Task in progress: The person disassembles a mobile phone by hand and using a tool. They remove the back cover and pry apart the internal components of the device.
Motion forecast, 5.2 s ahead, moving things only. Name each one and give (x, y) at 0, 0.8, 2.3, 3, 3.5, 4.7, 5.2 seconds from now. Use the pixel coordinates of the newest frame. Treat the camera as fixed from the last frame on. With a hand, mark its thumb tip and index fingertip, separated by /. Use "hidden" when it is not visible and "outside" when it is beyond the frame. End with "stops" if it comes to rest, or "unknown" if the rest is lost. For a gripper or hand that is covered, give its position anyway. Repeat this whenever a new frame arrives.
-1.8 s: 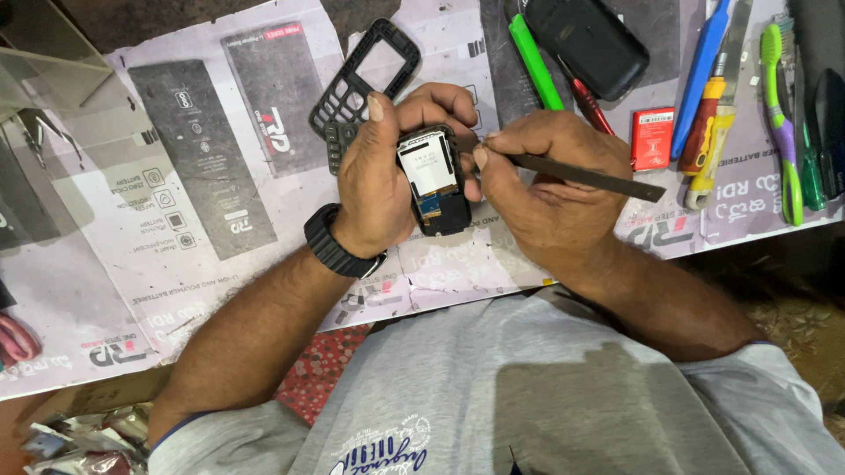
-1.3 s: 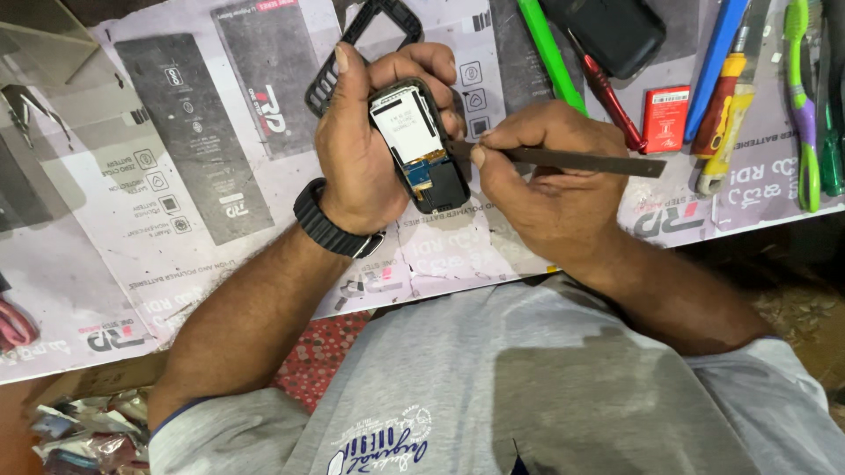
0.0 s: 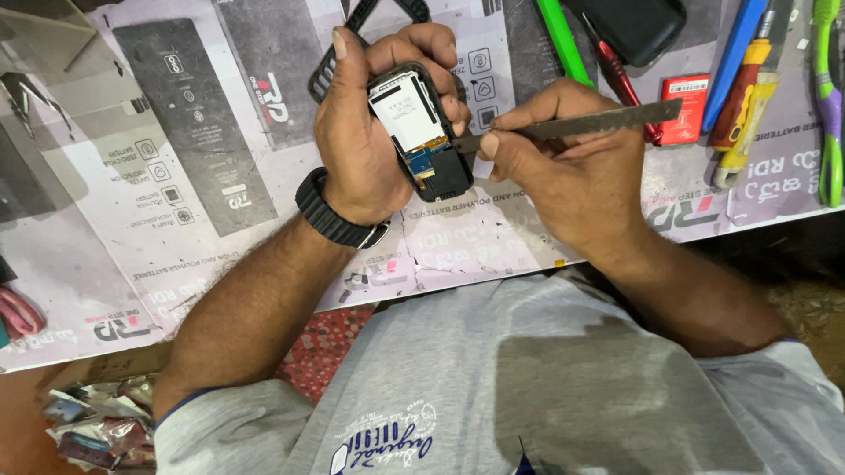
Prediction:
phone circuit board with white display: (419, 133) (421, 128) (419, 133) (429, 139) (429, 142) (441, 148) (446, 153)
black phone inner housing: (420, 132) (424, 127) (422, 132) (430, 138) (430, 141) (443, 145) (449, 151)
flat dark metal blade: (568, 127) (569, 124) (566, 154) (564, 167) (569, 139) (586, 130) (587, 123)
left hand: (330, 35)/(430, 97) (337, 33)/(434, 95) (347, 32)/(426, 92) (360, 38)/(441, 94) (364, 38)/(446, 107) (393, 56)/(464, 118) (407, 72)/(469, 128)
right hand: (487, 139)/(503, 130) (490, 134)/(504, 130) (486, 139)/(505, 132) (487, 138)/(502, 132) (489, 132)/(507, 123) (487, 117)/(510, 104) (494, 117)/(505, 116)

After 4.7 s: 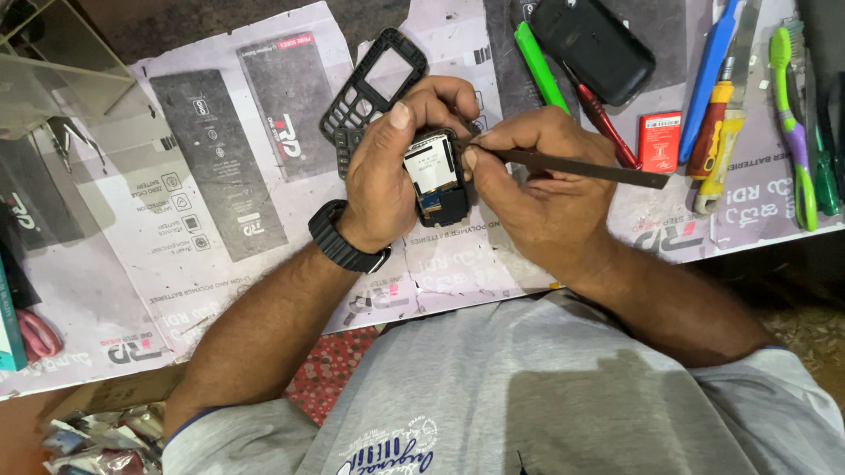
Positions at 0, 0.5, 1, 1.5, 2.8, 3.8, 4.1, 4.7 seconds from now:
flat dark metal blade: (562, 164) (563, 157) (564, 126) (570, 131) (571, 126) (569, 119) (568, 114) (554, 97)
left hand: (392, 103)/(455, 153) (404, 116)/(460, 162) (409, 113)/(457, 166) (408, 112)/(461, 163) (417, 115)/(457, 163) (421, 114)/(464, 152) (411, 113)/(462, 136) (402, 104)/(465, 136)

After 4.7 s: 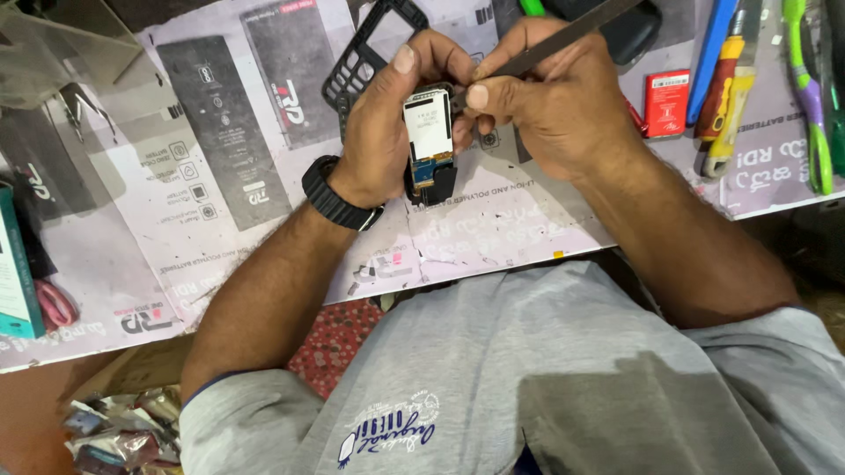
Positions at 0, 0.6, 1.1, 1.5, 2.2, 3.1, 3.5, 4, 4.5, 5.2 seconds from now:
phone circuit board with white display: (429, 142) (413, 127) (403, 126) (398, 115) (428, 92) (454, 85) stops
black phone inner housing: (429, 141) (414, 127) (404, 126) (398, 115) (420, 97) (440, 103) stops
flat dark metal blade: (554, 44) (558, 99) (543, 95) (543, 95) hidden hidden hidden hidden hidden hidden
left hand: (398, 47)/(464, 87) (354, 32)/(431, 68) (336, 37)/(422, 61) (322, 44)/(413, 54) (377, 73)/(432, 24) (440, 122)/(455, 9) (437, 125)/(453, 18) (435, 125)/(450, 19) (440, 132)/(451, 25) (438, 128)/(450, 32)
right hand: (477, 89)/(487, 82) (527, 157)/(533, 138) (518, 143)/(556, 64) (402, 169)/(407, 101) (434, 135)/(447, 62) (462, 121)/(465, 50) (459, 126)/(464, 55) (460, 127)/(463, 58) (465, 128)/(465, 60) (467, 126)/(469, 64)

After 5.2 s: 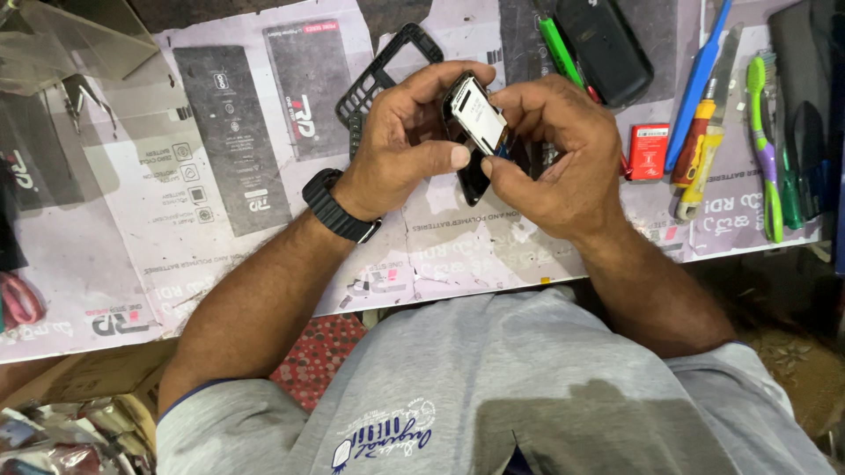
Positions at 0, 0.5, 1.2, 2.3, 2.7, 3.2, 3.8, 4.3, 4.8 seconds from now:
phone circuit board with white display: (483, 127) (483, 125) (485, 147) (499, 138) (503, 136) (510, 138) (516, 143) (515, 142) (501, 144)
black phone inner housing: (466, 141) (468, 138) (465, 145) (470, 159) (470, 156) (469, 155) (467, 161) (462, 165) (469, 163)
left hand: (469, 159)/(482, 80) (471, 161)/(484, 71) (456, 176)/(483, 89) (467, 173)/(494, 87) (462, 165)/(490, 93) (461, 160)/(488, 99) (461, 161)/(490, 107) (455, 162)/(490, 101) (464, 175)/(489, 97)
right hand: (489, 160)/(499, 108) (490, 160)/(494, 105) (490, 173)/(504, 112) (510, 168)/(511, 109) (518, 163)/(516, 114) (519, 162)/(513, 124) (528, 162)/(515, 121) (531, 159)/(514, 116) (517, 174)/(516, 122)

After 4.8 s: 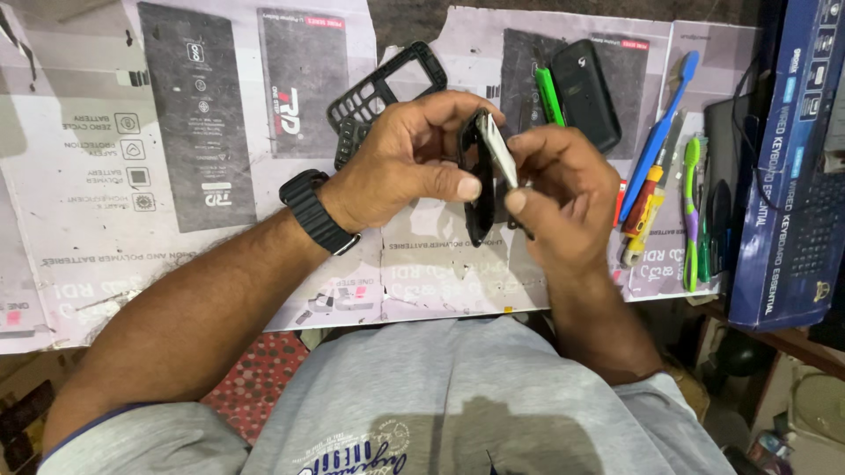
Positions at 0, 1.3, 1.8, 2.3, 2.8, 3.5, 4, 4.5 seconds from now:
phone circuit board with white display: (503, 165) (485, 186) (473, 193) (453, 179) (457, 193) (448, 206) stops
black phone inner housing: (477, 178) (477, 183) (471, 190) (453, 176) (457, 191) (447, 203) stops
green utility knife: (551, 100) (551, 100) (551, 100) (551, 100) (566, 128) (679, 221) (604, 264) (600, 227)
left hand: (476, 189)/(500, 118) (460, 204)/(508, 134) (442, 182)/(504, 131) (456, 134)/(494, 160) (466, 133)/(510, 162) (471, 146)/(509, 186) (475, 146)/(509, 193) (471, 133)/(506, 181)
right hand: (517, 195)/(519, 146) (472, 226)/(526, 180) (541, 188)/(574, 161) (620, 190)/(635, 179) (563, 158)/(580, 148) (695, 234)/(695, 203) (559, 241)/(578, 225) (558, 215)/(563, 194)

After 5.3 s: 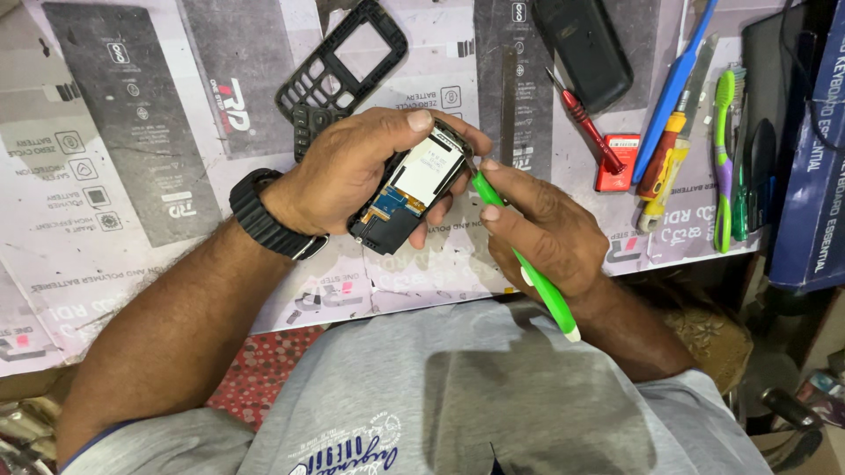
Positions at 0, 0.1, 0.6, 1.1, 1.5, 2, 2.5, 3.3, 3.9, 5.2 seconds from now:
phone circuit board with white display: (411, 191) (410, 191) (411, 188) (408, 187) (410, 184) (410, 185) (409, 181) (410, 139) (410, 134) (428, 137)
black phone inner housing: (411, 187) (410, 187) (411, 184) (408, 183) (410, 180) (409, 181) (409, 178) (400, 134) (396, 125) (396, 125)
green utility knife: (524, 253) (524, 253) (506, 251) (499, 251) (498, 247) (506, 258) (553, 216) stops
left hand: (422, 106)/(481, 152) (422, 106)/(481, 153) (419, 101)/(479, 151) (413, 97)/(475, 152) (415, 93)/(475, 152) (415, 95)/(474, 153) (400, 104)/(475, 134) (358, 87)/(419, 63) (370, 87)/(414, 69) (362, 80)/(405, 76)
right hand: (483, 217)/(488, 208) (483, 217)/(489, 206) (475, 231)/(469, 212) (470, 233)/(460, 213) (469, 232)/(459, 212) (477, 236)/(470, 223) (549, 183)/(540, 173) (383, 210)/(425, 152) (392, 201)/(429, 138) (433, 193)/(436, 128)

